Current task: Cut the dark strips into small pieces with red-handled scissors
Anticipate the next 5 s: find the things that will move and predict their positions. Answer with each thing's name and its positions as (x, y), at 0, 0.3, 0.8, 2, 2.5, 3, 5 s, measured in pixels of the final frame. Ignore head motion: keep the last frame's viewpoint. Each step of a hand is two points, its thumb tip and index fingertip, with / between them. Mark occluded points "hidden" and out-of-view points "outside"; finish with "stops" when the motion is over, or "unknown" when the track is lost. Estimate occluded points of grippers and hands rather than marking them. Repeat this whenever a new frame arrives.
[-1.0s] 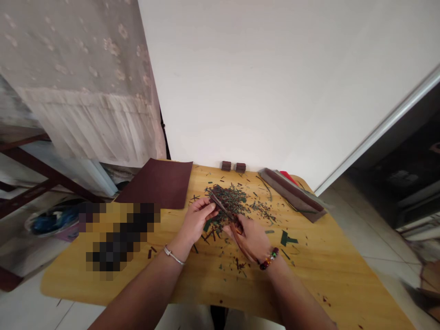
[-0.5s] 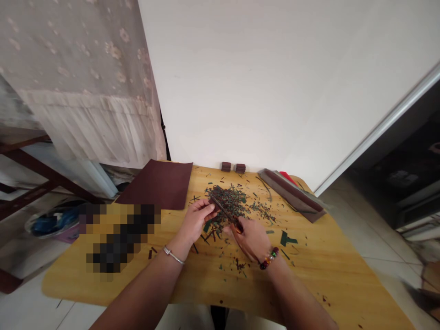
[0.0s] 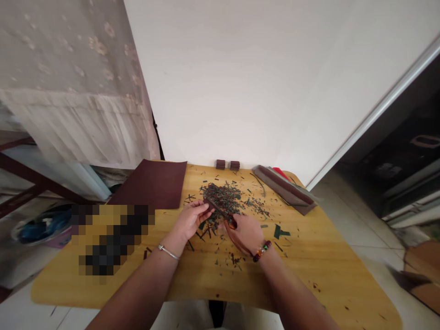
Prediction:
red-handled scissors: (228, 218) (228, 218) (227, 215) (232, 233) stops
small dark maroon piece: (208, 207) (209, 208) (204, 201) (219, 208) (222, 207) (229, 210) (235, 163)
left hand: (210, 206)/(205, 205) (209, 206)/(204, 205) (206, 202)/(200, 202) (216, 209)/(212, 209) (222, 206)/(217, 207) (230, 208)/(226, 211) unknown
right hand: (221, 221)/(232, 229) (222, 220)/(233, 226) (232, 221)/(235, 216) (229, 213)/(226, 210) (228, 211)/(225, 212) (237, 214)/(230, 212) (238, 164)/(236, 165)

